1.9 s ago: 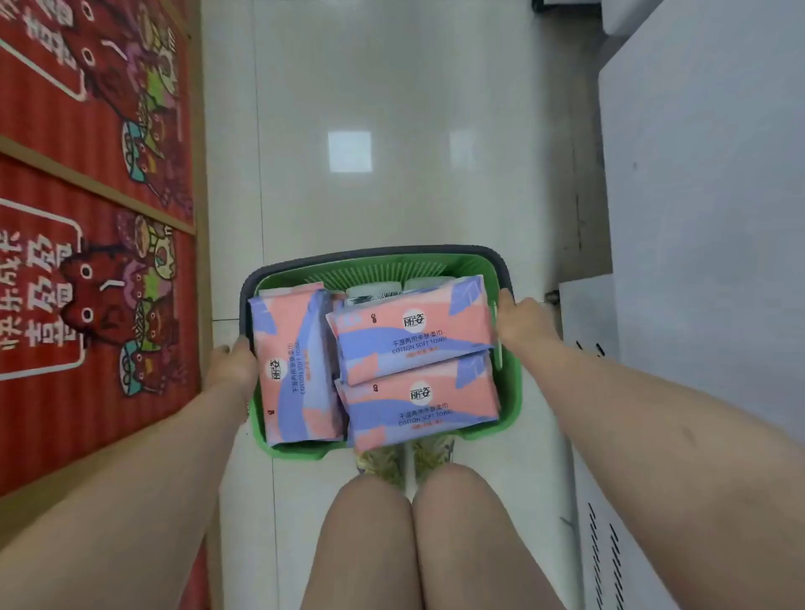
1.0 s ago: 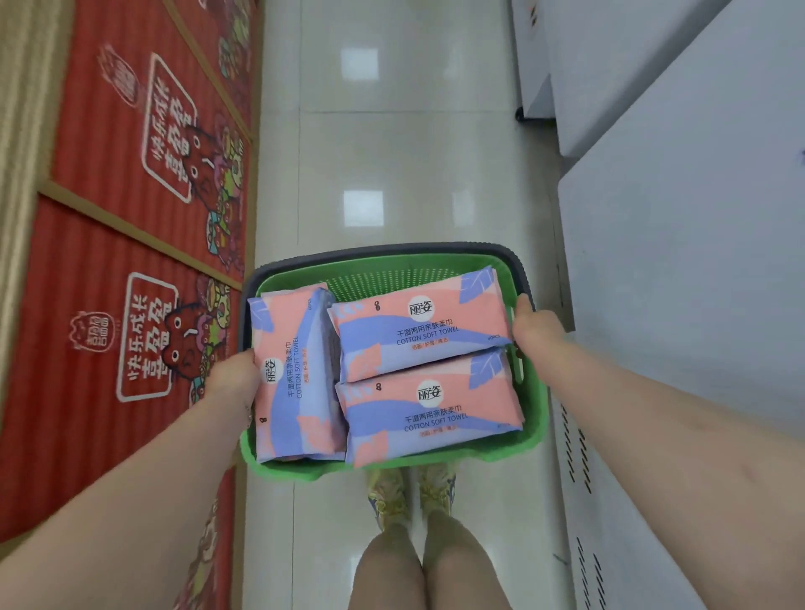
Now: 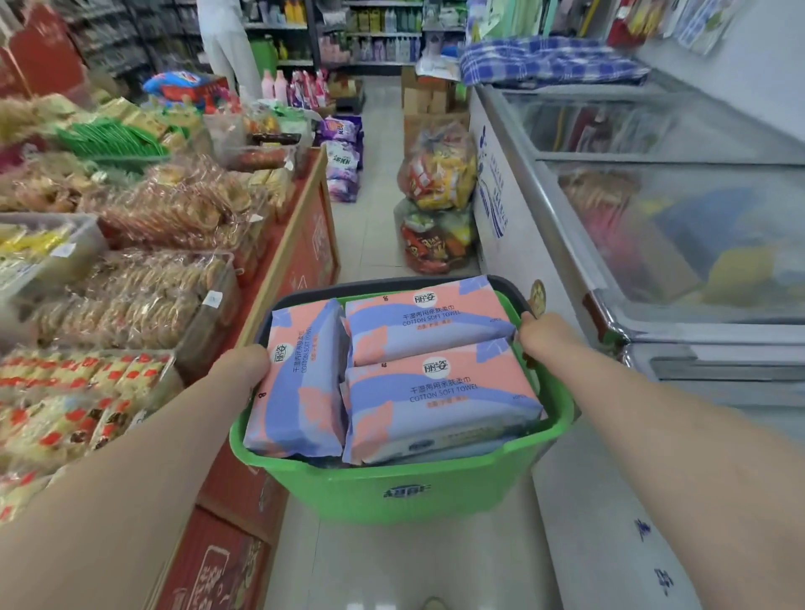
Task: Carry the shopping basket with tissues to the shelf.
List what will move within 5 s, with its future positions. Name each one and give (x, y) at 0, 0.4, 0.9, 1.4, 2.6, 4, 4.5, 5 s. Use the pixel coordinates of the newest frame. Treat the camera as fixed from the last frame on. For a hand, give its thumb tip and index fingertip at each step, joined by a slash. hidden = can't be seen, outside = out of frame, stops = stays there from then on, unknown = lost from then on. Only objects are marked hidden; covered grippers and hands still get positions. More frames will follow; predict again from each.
green shopping basket: (402, 402) (403, 293) (390, 199) (398, 149) (370, 81) (369, 43) (384, 36) (391, 29)
pink and blue tissue pack: (428, 321) (425, 221) (408, 141) (411, 105) (379, 53) (376, 26) (391, 21) (399, 15)
pink and blue tissue pack: (299, 379) (318, 268) (327, 174) (348, 130) (337, 66) (347, 34) (364, 29) (373, 24)
pink and blue tissue pack: (441, 402) (439, 284) (416, 189) (417, 141) (382, 76) (378, 42) (393, 35) (398, 28)
left hand: (257, 354)/(262, 363) (282, 250)/(285, 262) (300, 159)/(299, 169) (329, 120)/(328, 132) (323, 57)/(320, 66) (336, 27)/(331, 32) (354, 24)/(353, 31) (366, 19)/(366, 25)
right hand: (533, 317)/(531, 331) (507, 217)/(506, 235) (472, 143)/(475, 158) (457, 102)/(461, 113) (410, 55)/(416, 63) (400, 26)/(402, 35) (412, 20)/(415, 27) (418, 15)/(420, 22)

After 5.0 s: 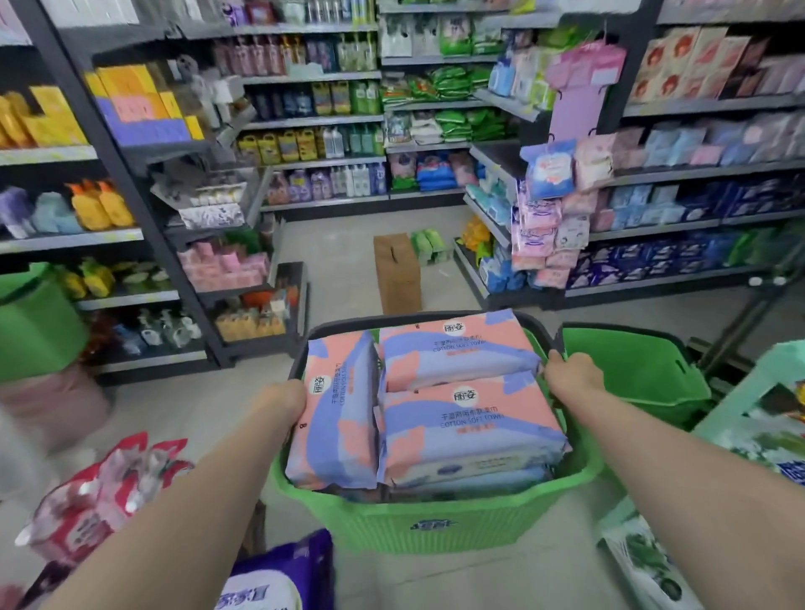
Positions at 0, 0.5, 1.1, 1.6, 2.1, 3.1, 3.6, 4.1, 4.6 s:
green shopping basket: (435, 434) (435, 316) (439, 237) (450, 207) (463, 208) (482, 225) (491, 242) (485, 241) (473, 241)
pink and blue tissue pack: (457, 348) (455, 260) (457, 200) (468, 179) (481, 191) (502, 220) (509, 243) (494, 244) (471, 243)
pink and blue tissue pack: (335, 410) (371, 299) (394, 225) (414, 198) (433, 200) (475, 211) (495, 228) (507, 230) (501, 233)
pink and blue tissue pack: (472, 428) (462, 315) (460, 241) (464, 211) (472, 213) (473, 224) (479, 238) (471, 232) (456, 229)
left hand: (294, 389)/(296, 399) (349, 276)/(343, 287) (378, 204)/(374, 214) (403, 180)/(403, 186) (427, 187)/(424, 191) (480, 200)/(474, 206) (505, 221)/(499, 226) (519, 225)/(516, 229) (517, 231)/(515, 235)
right hand: (556, 352)/(564, 370) (518, 264)/(523, 281) (503, 201)/(510, 212) (505, 183)/(510, 198) (512, 193)/(512, 206) (504, 234)/(499, 236) (499, 259)/(493, 255) (465, 252)/(462, 252) (441, 245)/(437, 249)

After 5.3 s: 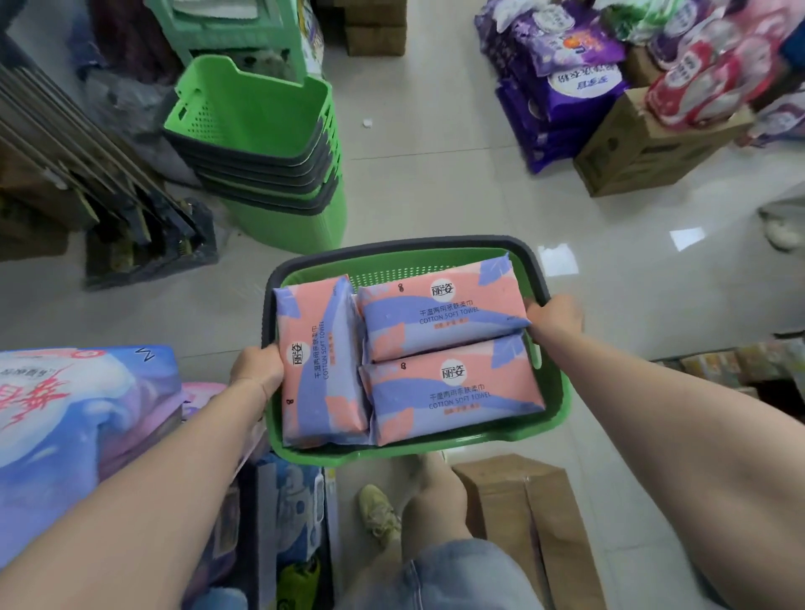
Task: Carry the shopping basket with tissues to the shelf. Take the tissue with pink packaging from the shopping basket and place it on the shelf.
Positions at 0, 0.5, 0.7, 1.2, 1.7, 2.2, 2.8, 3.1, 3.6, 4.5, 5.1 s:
green shopping basket: (415, 351) (444, 389) (453, 403) (452, 416) (461, 420) stops
pink and blue tissue pack: (443, 309) (469, 354) (477, 362) (467, 377) (476, 387) (483, 404) (483, 401) (484, 398) (482, 388) (434, 395) (276, 550)
pink and blue tissue pack: (321, 362) (358, 399) (375, 410) (388, 420) (408, 418) (419, 422) stops
pink and blue tissue pack: (454, 389) (482, 432) (492, 434) (479, 436) (485, 436) (493, 450) (495, 443) stops
left hand: (276, 345)/(272, 362) (324, 378)/(318, 397) (335, 392)/(334, 408) (354, 418)/(360, 426) (383, 407)/(388, 420) (398, 409)/(393, 419) (446, 413)/(434, 404) (459, 406)/(445, 403) (466, 393)/(445, 375) (430, 436)/(403, 427) outside
right hand: (529, 304)/(533, 320) (552, 347)/(557, 363) (555, 357)/(558, 373) (528, 371)/(532, 388) (524, 369)/(525, 397) (526, 374)/(534, 395) (499, 389)/(519, 375) (495, 384)/(523, 370) (496, 375)/(505, 364) (467, 403)/(472, 368) (364, 590)/(341, 523)

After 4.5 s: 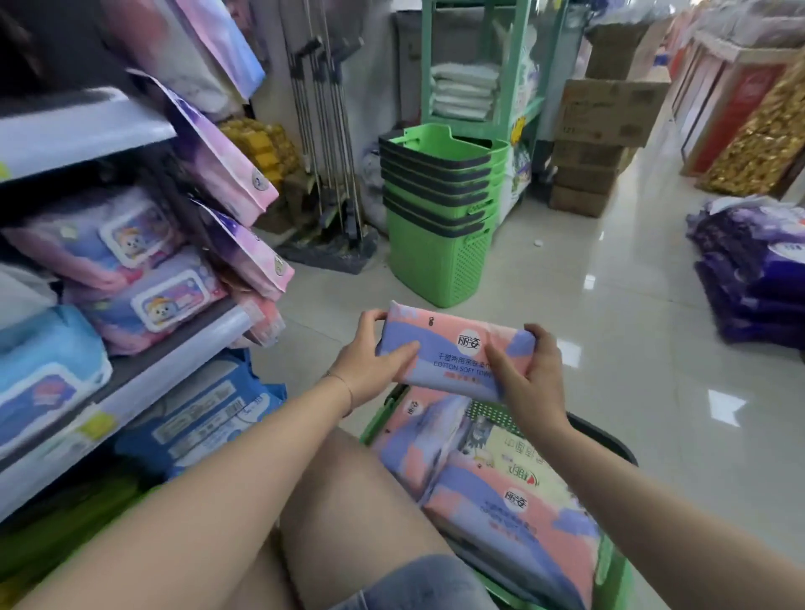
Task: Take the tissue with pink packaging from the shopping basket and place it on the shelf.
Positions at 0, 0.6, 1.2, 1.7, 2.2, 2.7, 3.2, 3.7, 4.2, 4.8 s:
pink and blue tissue pack: (455, 353) (145, 202) outside outside outside outside stops
pink and blue tissue pack: (418, 434) (418, 434) (418, 434) (418, 434) (418, 434) (418, 434) (418, 434) (418, 434) (430, 424) (419, 377)
left hand: (413, 344)/(391, 317) (63, 213)/outside outside outside outside outside (258, 240)/(246, 227) (406, 355)/(404, 340) (445, 463)/(407, 402) (420, 415)/(411, 351)
right hand: (488, 343)/(520, 327) (186, 238)/(241, 125) outside outside outside outside (260, 239)/(263, 210) (447, 347)/(454, 330) (469, 412)/(474, 386) (454, 385)/(424, 329)

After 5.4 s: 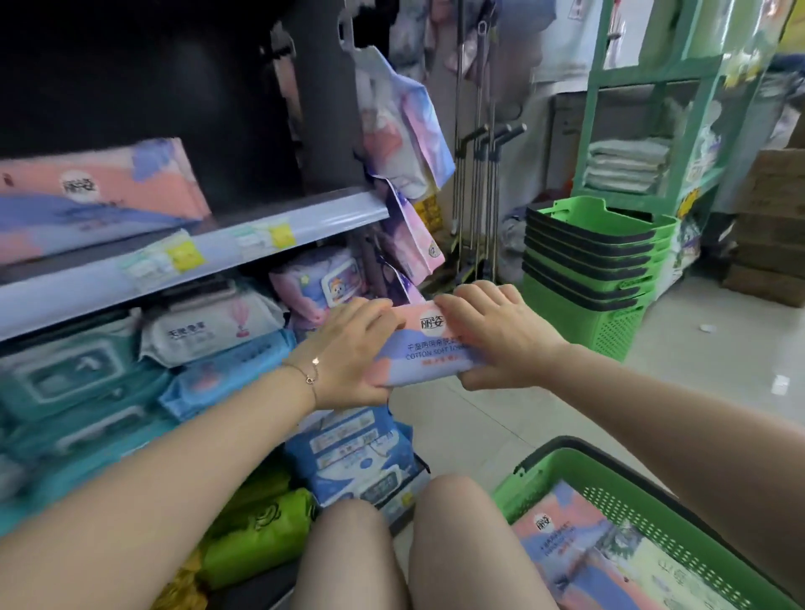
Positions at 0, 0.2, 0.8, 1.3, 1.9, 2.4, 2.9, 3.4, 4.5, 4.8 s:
pink and blue tissue pack: (425, 343) (349, 310) (114, 188) (104, 198) (107, 186) stops
pink and blue tissue pack: (610, 591) (610, 591) (610, 591) (610, 591) (610, 591) (610, 591) (610, 591) outside (570, 370) (464, 308)
left hand: (388, 387)/(395, 326) (315, 360)/(317, 291) (31, 256)/(4, 160) (74, 252)/(17, 209) (179, 269)/(172, 255) (415, 368)/(411, 357) (575, 506)/(573, 481) (625, 597)/(593, 545) (500, 408)/(506, 327) (413, 354)/(420, 274)
right hand: (464, 377)/(443, 302) (394, 342)/(381, 269) (170, 233)/(127, 148) (101, 226)/(114, 184) (207, 261)/(231, 256) (442, 352)/(450, 340) (608, 482)/(614, 469) outside (580, 414)/(556, 328) (500, 352)/(471, 270)

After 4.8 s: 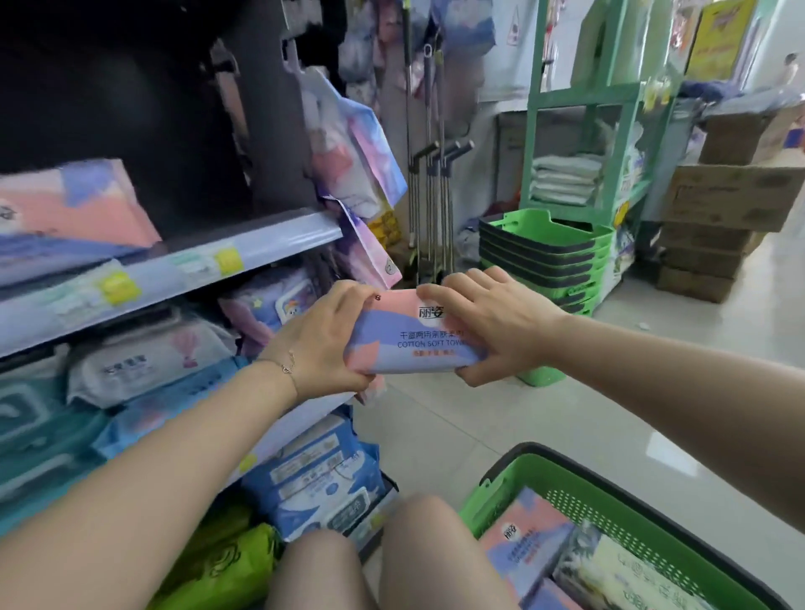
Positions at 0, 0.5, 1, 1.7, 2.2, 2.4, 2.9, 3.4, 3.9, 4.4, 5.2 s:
pink and blue tissue pack: (418, 332) (184, 260) outside outside outside outside hidden hidden hidden hidden hidden
pink and blue tissue pack: (523, 541) (523, 541) (523, 541) (523, 541) (523, 541) (523, 541) (523, 541) (523, 541) (516, 544) (522, 540) (528, 469)
left hand: (371, 377)/(375, 295) (143, 334)/(131, 223) outside outside (120, 342)/(141, 321) (246, 379)/(261, 352) (439, 403)/(444, 382) (517, 486)/(516, 466) (518, 522)/(510, 502) (521, 515)/(513, 501) (522, 520)/(497, 461)
right hand: (457, 370)/(425, 290) (284, 307)/(224, 220) (139, 252)/(43, 159) (67, 287)/(50, 246) (175, 332)/(194, 326) (296, 367)/(301, 354) (457, 388)/(455, 369) (539, 471)/(537, 451) (541, 519)/(555, 504) (520, 521)/(548, 507) (517, 465)/(541, 417)

